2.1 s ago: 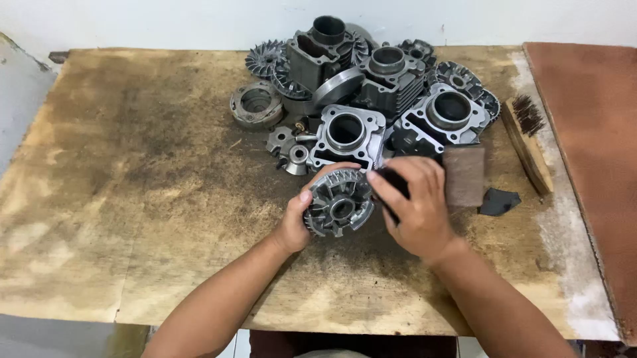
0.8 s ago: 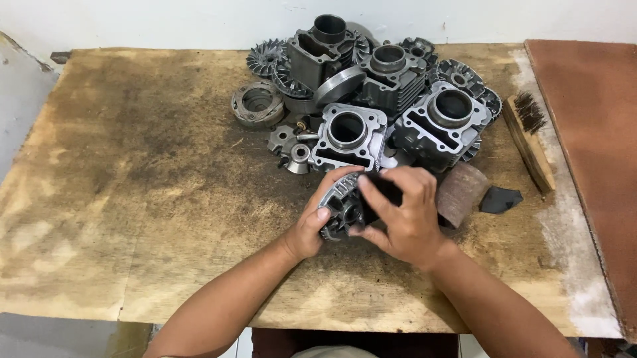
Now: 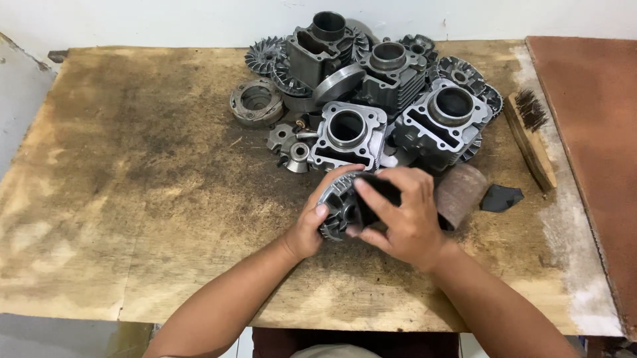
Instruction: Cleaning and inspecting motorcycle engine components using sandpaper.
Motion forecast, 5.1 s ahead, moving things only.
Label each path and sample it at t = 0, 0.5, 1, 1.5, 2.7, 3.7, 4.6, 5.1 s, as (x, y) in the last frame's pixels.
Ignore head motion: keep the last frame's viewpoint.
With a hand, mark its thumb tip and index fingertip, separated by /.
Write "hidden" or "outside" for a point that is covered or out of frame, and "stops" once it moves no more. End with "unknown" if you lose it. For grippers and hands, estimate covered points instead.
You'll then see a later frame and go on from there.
round finned metal variator pulley: (341, 206) (331, 195) (331, 197) (336, 193) (330, 198) (323, 205) (316, 200) (316, 201)
roll of brown-backed sandpaper: (456, 195) (462, 196) (452, 199) (440, 190) (472, 182) (462, 175) (460, 178) (453, 178)
left hand: (331, 207)/(360, 166) (296, 197)/(342, 151) (302, 194)/(345, 149) (312, 188)/(335, 162) (304, 170)/(343, 171) (307, 162)/(346, 178) (292, 161)/(334, 172) (296, 167)/(327, 176)
right hand: (349, 227)/(355, 180) (366, 200)/(376, 160) (348, 226)/(356, 180) (362, 212)/(363, 164) (380, 205)/(362, 183) (384, 214)/(362, 199) (381, 213)/(362, 199) (378, 219)/(356, 206)

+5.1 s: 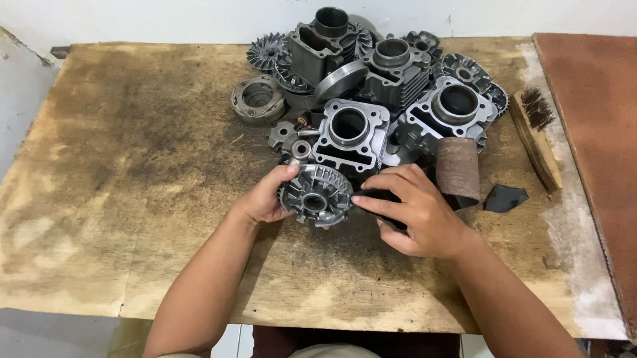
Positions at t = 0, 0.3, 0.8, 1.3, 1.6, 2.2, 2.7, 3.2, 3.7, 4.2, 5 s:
round finned metal variator pulley: (316, 196) (315, 189) (313, 184) (312, 185) (313, 184) (313, 186) (314, 176) (315, 175) (316, 175) stops
roll of brown-backed sandpaper: (456, 173) (455, 174) (465, 182) (456, 183) (459, 182) (463, 181) (469, 188) (448, 192) (460, 193) (459, 194) (467, 192)
left hand: (295, 161)/(327, 170) (291, 155)/(326, 166) (285, 148)/(329, 154) (285, 147)/(329, 152) (284, 145)/(329, 153) (286, 142)/(331, 155) (281, 133)/(334, 148) (278, 140)/(323, 144) (281, 143)/(322, 140) (278, 139)/(316, 133) (280, 144)/(319, 138)
right hand: (378, 215)/(356, 201) (379, 214)/(358, 200) (371, 209)/(352, 190) (370, 212)/(348, 193) (373, 210)/(349, 189) (368, 216)/(351, 195) (367, 204)/(357, 179) (352, 231)/(352, 183) (352, 226)/(352, 174) (352, 222)/(344, 183) (358, 220)/(353, 174)

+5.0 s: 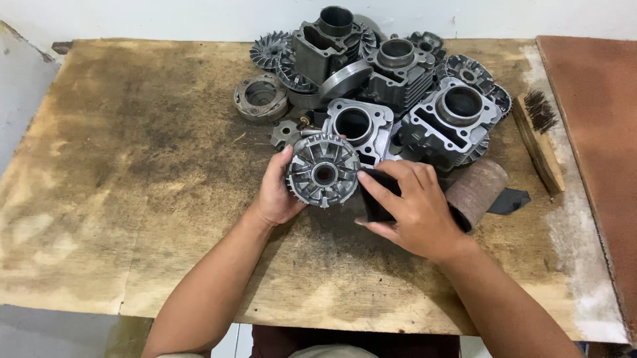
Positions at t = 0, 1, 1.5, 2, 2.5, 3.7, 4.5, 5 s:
round finned metal variator pulley: (323, 171) (325, 165) (332, 154) (327, 155) (321, 161) (320, 166) (322, 169) (324, 172)
roll of brown-backed sandpaper: (472, 194) (481, 196) (459, 199) (441, 200) (441, 200) (444, 200) (452, 198) (454, 194)
left hand: (285, 143)/(324, 138) (286, 137)/(331, 134) (291, 142)/(325, 135) (317, 158)/(320, 145) (322, 167)/(317, 144) (324, 170)/(320, 151) (327, 175)/(324, 155) (330, 178)/(327, 158)
right hand: (362, 220)/(358, 174) (370, 192)/(376, 152) (364, 201)/(374, 162) (358, 212)/(362, 170) (368, 208)/(361, 178) (372, 207)/(361, 180) (377, 206)/(366, 180) (382, 214)/(370, 187)

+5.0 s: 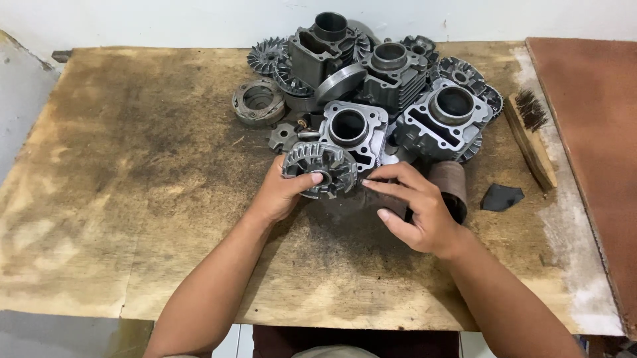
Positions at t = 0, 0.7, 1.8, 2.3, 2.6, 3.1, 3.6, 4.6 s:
round finned metal variator pulley: (320, 171) (322, 171) (332, 178) (330, 186) (331, 189) (332, 192) (333, 197) (334, 186)
roll of brown-backed sandpaper: (447, 189) (448, 190) (451, 191) (460, 182) (450, 181) (449, 173) (449, 169) (420, 175)
left hand: (326, 177)/(323, 157) (327, 178)/(324, 161) (325, 171)/(330, 137) (324, 174)/(336, 145) (325, 179)/(341, 150) (322, 181)/(342, 155) (325, 185)/(346, 161) (327, 176)/(339, 153)
right hand: (377, 211)/(365, 185) (377, 212)/(364, 186) (347, 227)/(358, 188) (361, 204)/(355, 190) (356, 215)/(349, 207) (363, 201)/(356, 195) (371, 202)/(361, 196) (363, 239)/(342, 231)

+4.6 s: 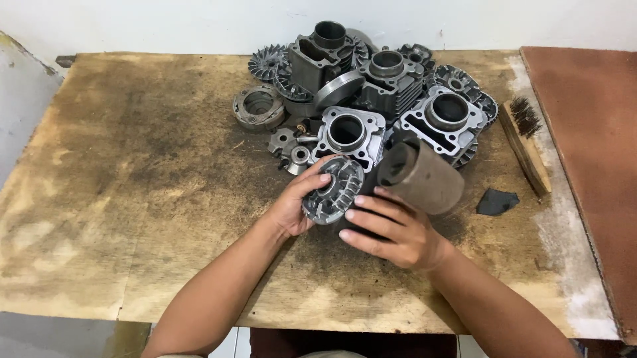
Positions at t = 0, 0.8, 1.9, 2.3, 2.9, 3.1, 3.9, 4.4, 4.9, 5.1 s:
roll of brown-backed sandpaper: (418, 179) (437, 191) (447, 185) (440, 183) (434, 175) (423, 179) (431, 181) (434, 177) (430, 176) (439, 173)
left hand: (326, 181)/(338, 157) (324, 169)/(330, 147) (348, 199)/(327, 164) (346, 197)/(345, 181) (334, 209)/(336, 183) (332, 207)/(335, 182) (334, 203)/(338, 182) (333, 195)/(337, 176) (335, 198)/(336, 178) (331, 203)/(335, 183)
right hand: (362, 243)/(341, 235) (361, 231)/(346, 224) (393, 204)/(384, 190) (388, 199)/(372, 190) (365, 209)/(346, 205) (355, 226)/(334, 221) (356, 225)/(335, 215) (361, 216)/(337, 204) (356, 212)/(338, 205) (369, 198)/(349, 191)

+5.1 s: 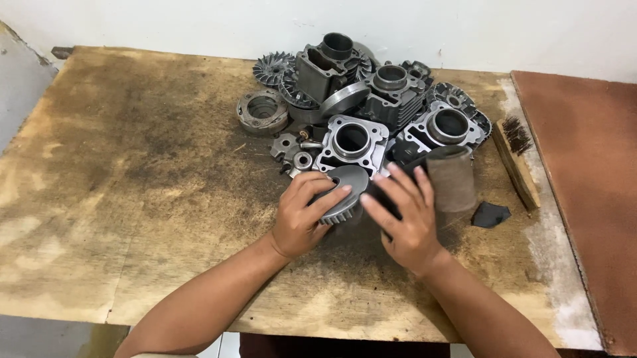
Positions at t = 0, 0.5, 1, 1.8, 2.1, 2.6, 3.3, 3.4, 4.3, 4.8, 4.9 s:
round finned metal variator pulley: (341, 194) (349, 210) (350, 211) (347, 199) (348, 200) (346, 201) (342, 196) (346, 195) stops
roll of brown-backed sandpaper: (447, 181) (421, 182) (436, 191) (442, 187) (439, 190) (443, 186) (431, 193) (434, 191) (430, 193) (438, 190) (432, 193)
left hand: (343, 206)/(349, 186) (350, 219)/(346, 200) (361, 217)/(356, 196) (345, 207)/(348, 190) (346, 210)/(349, 193) (346, 208)/(346, 191) (343, 206)/(340, 190) (344, 204)/(341, 189) stops
right hand: (378, 203)/(360, 195) (366, 216)/(375, 197) (374, 214)/(365, 210) (378, 220)/(355, 206) (375, 217)/(354, 207) (374, 217)/(357, 205) (366, 233)/(343, 223) (368, 232)/(345, 215) (363, 243)/(340, 227) (366, 235)/(346, 220) (361, 238)/(340, 226)

